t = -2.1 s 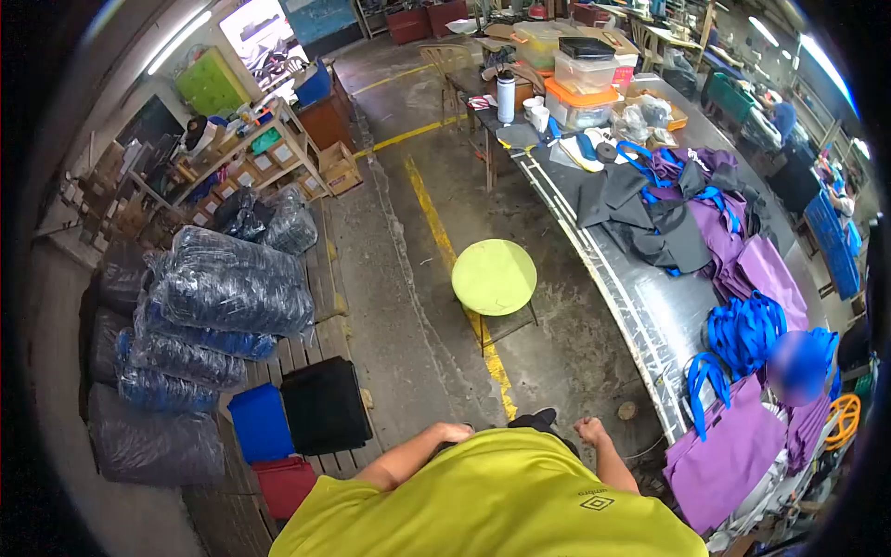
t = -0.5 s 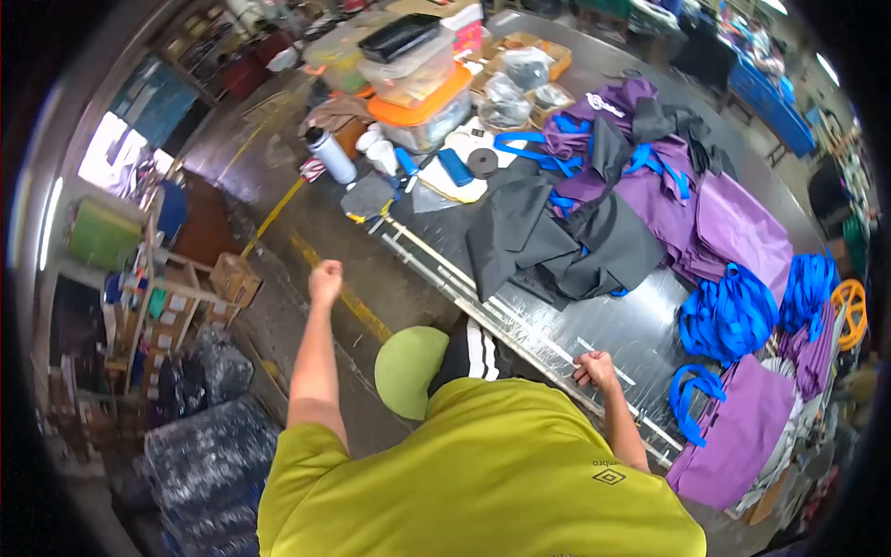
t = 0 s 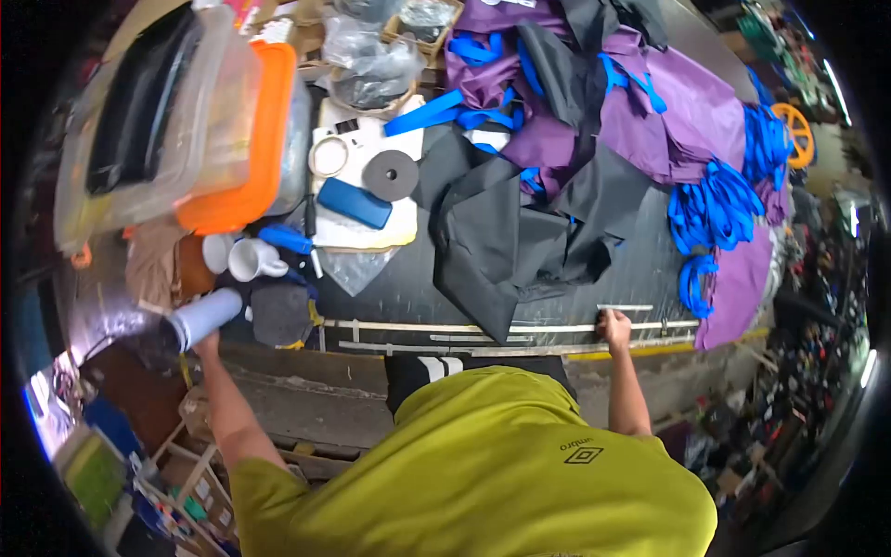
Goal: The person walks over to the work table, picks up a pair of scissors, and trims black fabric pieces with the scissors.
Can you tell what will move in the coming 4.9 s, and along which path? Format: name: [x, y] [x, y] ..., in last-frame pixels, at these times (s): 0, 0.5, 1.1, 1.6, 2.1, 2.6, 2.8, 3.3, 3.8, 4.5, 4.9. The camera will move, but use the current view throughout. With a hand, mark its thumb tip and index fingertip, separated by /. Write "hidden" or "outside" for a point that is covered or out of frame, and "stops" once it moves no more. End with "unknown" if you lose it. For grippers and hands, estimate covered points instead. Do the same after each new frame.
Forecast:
red-handled scissors: hidden hidden [450, 374] [591, 379] [598, 349] [601, 358] [603, 358] [598, 358] [623, 273] [572, 364] [581, 371]
long strip of joined black fabric panels: [526, 226] [526, 226] [526, 226] [526, 226] [544, 249] [556, 209] [548, 222] [504, 327] [520, 176] [521, 220] [519, 261]
left hand: [205, 309]/[190, 295] [196, 320]/[181, 307] [423, 358]/[413, 342] [577, 373]/[587, 362] [522, 345]/[520, 334] [594, 212]/[556, 162] [572, 254]/[555, 227] [423, 414]/[467, 397] [729, 159]/[764, 105] [519, 305]/[526, 284] [506, 352]/[510, 338]
right hand: [605, 306]/[602, 316] [600, 307]/[600, 320] [571, 333]/[579, 326] [551, 362]/[570, 344] [560, 348]/[577, 329] [560, 345]/[581, 337] [564, 343]/[584, 338] [562, 349]/[570, 343] [587, 268]/[606, 266] [545, 370]/[549, 351] [564, 375]/[564, 351]

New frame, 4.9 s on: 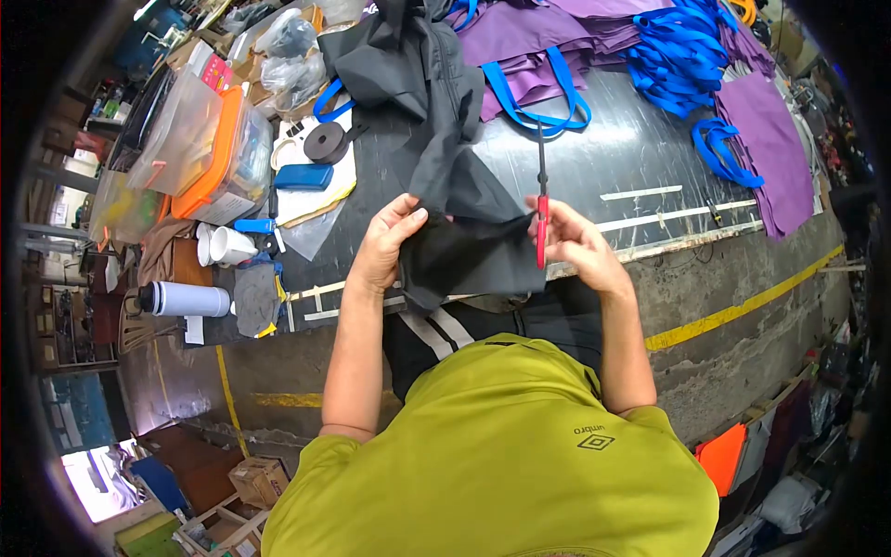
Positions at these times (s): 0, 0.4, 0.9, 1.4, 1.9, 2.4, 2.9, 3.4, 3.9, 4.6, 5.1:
red-handled scissors: [543, 198] [494, 235] [505, 194] [513, 203] [545, 178] [561, 184] [614, 232] [677, 205] [581, 124] [584, 285] [574, 285]
long strip of joined black fabric panels: [439, 146] [417, 150] [405, 149] [408, 184] [424, 132] [439, 147] [465, 136] [480, 145] [425, 160] [450, 167] [445, 165]
left hand: [425, 218]/[428, 202] [388, 212]/[375, 185] [465, 267]/[471, 266] [473, 291]/[499, 288] [484, 231]/[461, 212] [483, 257]/[480, 211] [532, 198]/[520, 164] [567, 197]/[568, 199] [479, 218]/[481, 208] [538, 209]/[558, 197] [534, 223]/[571, 190]
right hand: [545, 242]/[530, 210] [485, 273]/[490, 269] [474, 227]/[484, 223] [463, 225]/[479, 209] [490, 212]/[507, 188] [513, 218]/[525, 198] [555, 245]/[581, 229] [644, 240]/[656, 222] [562, 152]/[577, 143] [581, 310]/[571, 319] [568, 302]/[571, 317]

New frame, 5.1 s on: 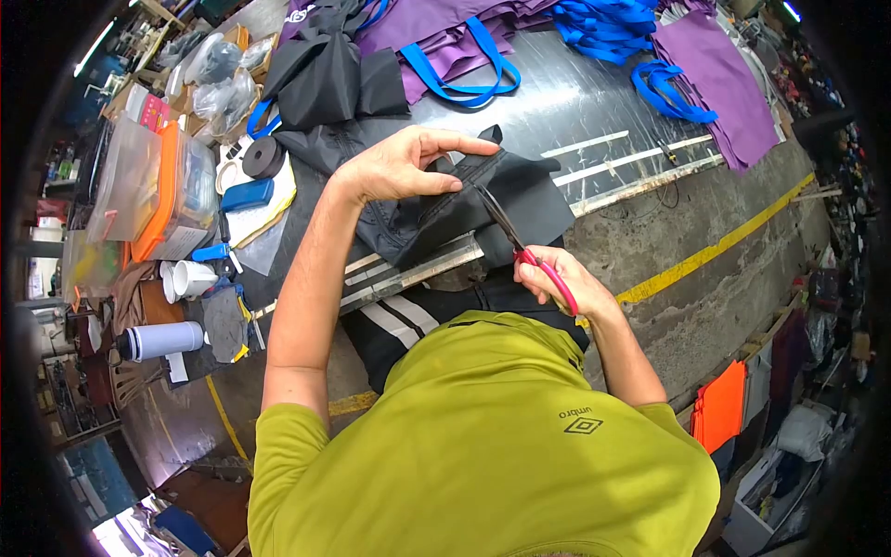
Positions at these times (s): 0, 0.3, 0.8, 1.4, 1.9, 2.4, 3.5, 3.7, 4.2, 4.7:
red-handled scissors: [519, 248] [524, 249] [522, 244] [517, 248] [518, 253] [524, 243] [561, 118] [570, 122] [620, 126] [570, 144]
long strip of joined black fabric panels: [365, 153] [361, 153] [356, 153] [354, 156] [353, 161] [353, 162] [358, 141] [363, 134] [400, 129] [371, 206]
right hand: [516, 266]/[525, 281] [519, 266]/[531, 282] [514, 261]/[528, 280] [507, 270]/[521, 281] [506, 272]/[518, 283] [505, 273]/[518, 271] [512, 141]/[530, 124] [515, 151]/[539, 125] [566, 122]/[587, 120] [516, 155]/[541, 142]

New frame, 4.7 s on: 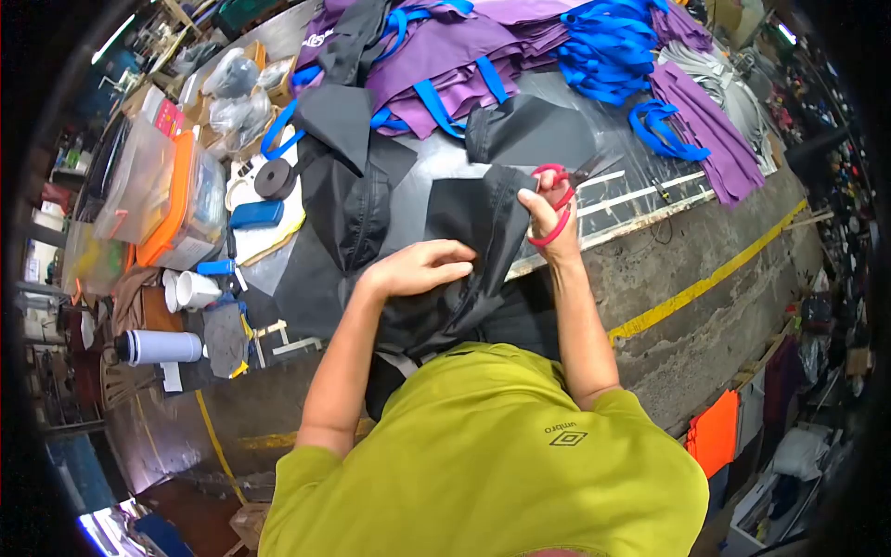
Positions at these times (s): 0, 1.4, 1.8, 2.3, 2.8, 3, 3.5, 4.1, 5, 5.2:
red-handled scissors: [571, 185] [490, 273] [489, 270] [485, 272] [484, 278] [484, 279] [484, 283] [497, 291] [557, 69] [533, 116]
long strip of joined black fabric panels: [383, 237] [364, 270] [369, 267] [372, 277] [371, 280] [372, 283] [375, 287] [375, 285] [382, 260] [392, 257]
black zippered fabric panel: hidden hidden hidden hidden hidden hidden hidden hidden [539, 148] [507, 123]
left hand: [467, 272]/[472, 260] [432, 228]/[454, 196] [440, 238]/[463, 208] [449, 250]/[473, 220] [453, 256]/[479, 224] [457, 263]/[484, 236] [460, 270]/[490, 238] [456, 266]/[483, 234] [457, 202]/[463, 149] [465, 179]/[464, 134]
right hand: [521, 195]/[544, 183] [485, 289]/[493, 305] [479, 286]/[491, 302] [473, 292]/[488, 300] [472, 293]/[490, 306] [473, 303]/[487, 304] [475, 307]/[491, 307] [478, 317]/[504, 308] [551, 81]/[568, 66] [495, 136]/[508, 135]

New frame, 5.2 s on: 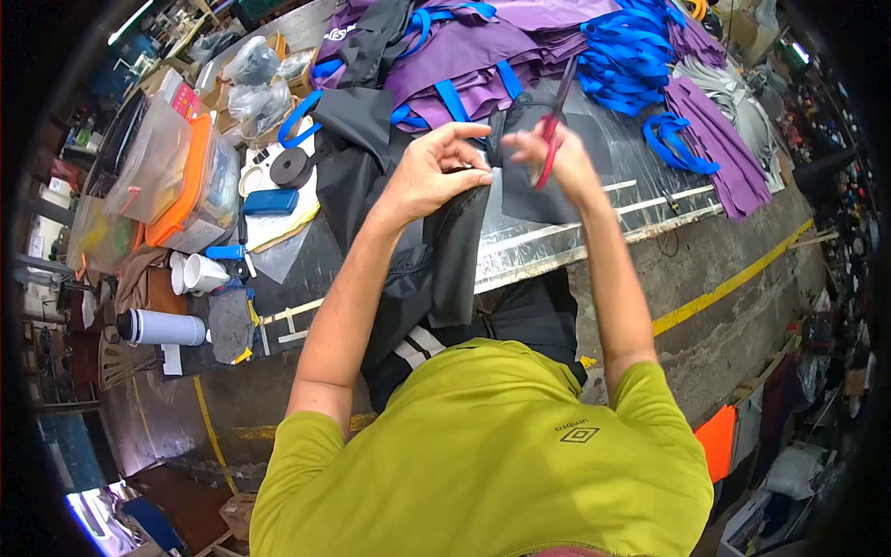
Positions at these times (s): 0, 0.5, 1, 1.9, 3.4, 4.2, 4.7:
red-handled scissors: [554, 120] [574, 173] [622, 158] [512, 265] [492, 279] [548, 274] [608, 161]
long strip of joined black fabric panels: [411, 248] [430, 254] [437, 232] [413, 222] [424, 258] [421, 255] [432, 245]
black zippered fabric panel: hidden hidden hidden hidden hidden [509, 253] [533, 210]
left hand: [487, 176]/[487, 133] [493, 177]/[505, 146] [475, 226]/[497, 190] [447, 213]/[476, 175] [472, 262]/[506, 219] [456, 260]/[491, 218] [463, 236]/[489, 167]
right hand: [517, 137]/[529, 137] [520, 203]/[544, 183] [579, 170]/[601, 162] [504, 285]/[509, 292] [481, 301]/[492, 302] [502, 293]/[533, 285] [558, 173]/[580, 163]

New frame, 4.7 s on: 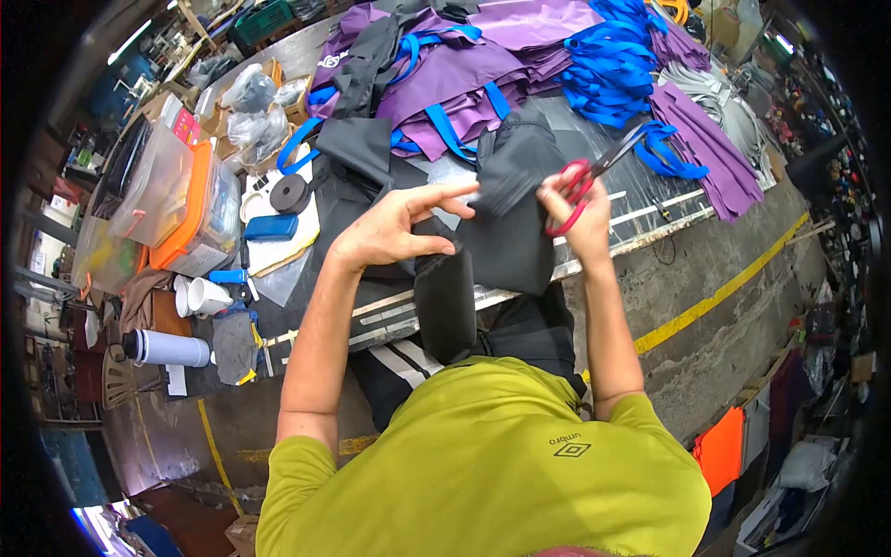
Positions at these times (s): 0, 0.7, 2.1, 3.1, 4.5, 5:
red-handled scissors: [590, 174] [528, 160] [570, 224] [488, 279] [609, 126] [571, 152]
long strip of joined black fabric panels: [425, 265] [431, 241] [399, 260] [403, 271] [406, 287] [440, 273]
black zippered fabric panel: [510, 226] [507, 161] [507, 161] [507, 161] [507, 161] hidden
left hand: [454, 255]/[475, 188] [463, 198]/[458, 140] [436, 227]/[471, 202] [451, 247]/[485, 218] [427, 262]/[457, 217] [472, 203]/[483, 164]
right hand: [543, 189]/[564, 178] [488, 190]/[504, 180] [552, 236]/[551, 240] [475, 295]/[492, 308] [571, 139]/[587, 130] [528, 175]/[538, 168]

